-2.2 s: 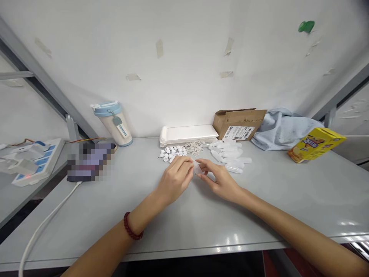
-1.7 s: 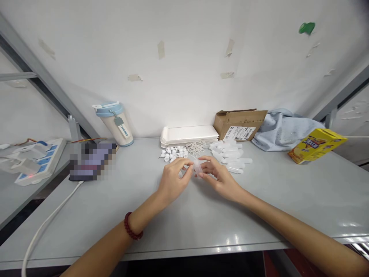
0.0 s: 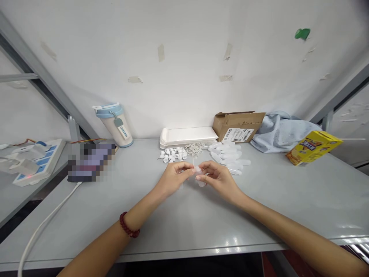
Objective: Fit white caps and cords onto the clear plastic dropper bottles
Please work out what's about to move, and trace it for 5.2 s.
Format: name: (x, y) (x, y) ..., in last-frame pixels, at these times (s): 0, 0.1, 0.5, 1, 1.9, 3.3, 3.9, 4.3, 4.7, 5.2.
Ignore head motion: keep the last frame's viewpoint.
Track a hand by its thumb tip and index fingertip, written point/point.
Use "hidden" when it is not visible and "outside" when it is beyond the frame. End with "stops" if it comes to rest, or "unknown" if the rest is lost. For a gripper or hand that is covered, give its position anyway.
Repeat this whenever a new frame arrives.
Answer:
clear plastic dropper bottle: (199, 176) (199, 176) (200, 176) (198, 178) (187, 181) stops
left hand: (196, 169)/(198, 173) (195, 169)/(198, 173) (190, 169)/(193, 167) (199, 184)/(202, 171) (185, 185)/(184, 168) (173, 191)/(171, 167) (174, 189)/(171, 168) (171, 189)/(170, 173) (175, 188)/(170, 176) (173, 188)/(170, 172)
right hand: (196, 177)/(198, 170) (196, 177)/(199, 170) (196, 176)/(198, 170) (195, 176)/(195, 172) (193, 186)/(187, 178) stops

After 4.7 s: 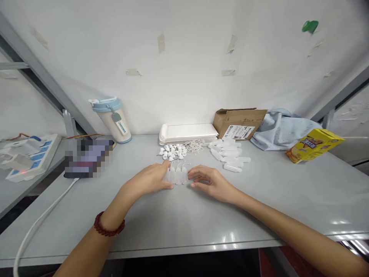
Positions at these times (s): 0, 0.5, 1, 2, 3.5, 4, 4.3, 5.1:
clear plastic dropper bottle: hidden hidden hidden (205, 158) (197, 162) (197, 163) (199, 165) (201, 167)
short white cord: hidden hidden hidden (193, 126) (190, 154) (192, 158) (195, 161) (199, 155)
left hand: (174, 185)/(170, 173) (173, 185)/(170, 169) (188, 159)/(184, 157) (195, 122)/(195, 123) (187, 154)/(188, 153) (193, 161)/(193, 160) (195, 164)/(196, 164) (200, 171)/(203, 162)
right hand: (192, 185)/(188, 177) (192, 183)/(188, 178) (217, 155)/(213, 150) (212, 161)/(209, 161) (203, 168)/(196, 159) (203, 169)/(196, 160) (201, 171)/(195, 161) (203, 168)/(194, 160)

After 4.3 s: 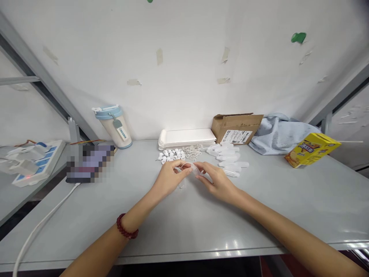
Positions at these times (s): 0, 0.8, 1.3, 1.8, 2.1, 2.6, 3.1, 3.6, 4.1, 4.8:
clear plastic dropper bottle: (196, 170) (197, 172) (197, 175) (192, 177) (190, 178) stops
left hand: (192, 169)/(193, 169) (197, 176)/(199, 166) (200, 183)/(202, 168) (194, 184)/(197, 171) (190, 184)/(194, 174) (188, 185)/(193, 176) (188, 187)/(192, 176) (187, 187)/(193, 176) (188, 187)/(194, 175) (189, 188)/(192, 173)
right hand: (198, 176)/(192, 166) (199, 173)/(190, 165) (198, 171)/(189, 171) (194, 177)/(190, 178) (195, 180)/(191, 173) (195, 184)/(190, 175) (195, 184)/(190, 176) (195, 185)/(191, 177) (196, 185)/(190, 176) (213, 168)/(209, 164)

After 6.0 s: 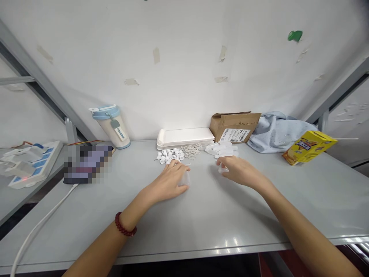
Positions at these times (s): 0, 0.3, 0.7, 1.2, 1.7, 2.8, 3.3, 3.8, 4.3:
clear plastic dropper bottle: (224, 169) (213, 163) (206, 159) (203, 161) (203, 157) (196, 167) (195, 170) stops
short white cord: hidden hidden hidden (188, 151) (190, 145) (192, 163) (194, 167) (199, 166) (200, 167)
left hand: (186, 185)/(192, 173) (190, 181)/(192, 170) (184, 154)/(188, 153) (186, 153)/(188, 155) (193, 152)/(191, 152) (190, 170)/(197, 161) (190, 173)/(200, 164) (200, 179)/(200, 163) (199, 179)/(199, 166)
right hand: (225, 172)/(218, 167) (212, 161)/(209, 157) (210, 163)/(211, 163) (209, 164)/(207, 165) (207, 162)/(208, 163) (198, 173)/(194, 162) (198, 174)/(193, 163) (198, 171)/(193, 164) (197, 172)/(193, 166)

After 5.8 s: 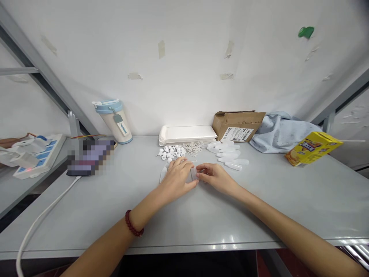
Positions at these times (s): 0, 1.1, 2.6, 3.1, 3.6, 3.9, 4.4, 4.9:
clear plastic dropper bottle: hidden hidden hidden hidden (224, 159) (223, 159) (204, 163) (197, 171)
short white cord: hidden hidden hidden hidden (194, 139) (195, 148) (190, 162) (190, 163)
left hand: (196, 180)/(197, 170) (194, 181)/(196, 170) (188, 158)/(189, 154) (187, 142)/(195, 143) (192, 137)/(194, 140) (194, 148)/(194, 150) (189, 161)/(189, 162) (187, 162)/(190, 164)
right hand: (197, 174)/(194, 173) (197, 175)/(195, 172) (224, 156)/(216, 150) (235, 157)/(228, 152) (236, 156)/(229, 155) (234, 156)/(229, 154) (210, 171)/(207, 165) (199, 178)/(197, 173)

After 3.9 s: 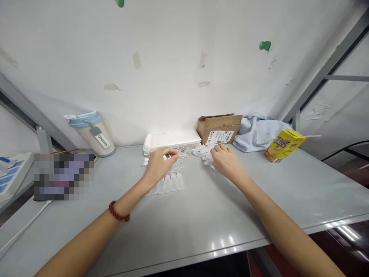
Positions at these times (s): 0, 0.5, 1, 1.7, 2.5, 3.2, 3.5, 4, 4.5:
clear plastic dropper bottle: (209, 162) (188, 169) (181, 179) (181, 171) (183, 173) (183, 178) (183, 174) (186, 178) (186, 180)
short white cord: (178, 155) (174, 169) (174, 171) (176, 166) (180, 168) (188, 174) (186, 173) (192, 171) hidden
left hand: (177, 156)/(178, 158) (172, 169)/(173, 170) (171, 170)/(173, 173) (173, 171)/(177, 170) (178, 173)/(185, 170) (182, 173)/(181, 177) (182, 171)/(187, 175) (180, 183)/(189, 171) (187, 185)/(189, 172)
right hand: (218, 159)/(214, 157) (194, 177)/(191, 172) (182, 186)/(181, 181) (184, 178)/(183, 173) (182, 180)/(177, 174) (180, 187)/(181, 173) (183, 177)/(180, 164) (184, 174)/(182, 169) (183, 174)/(182, 173)

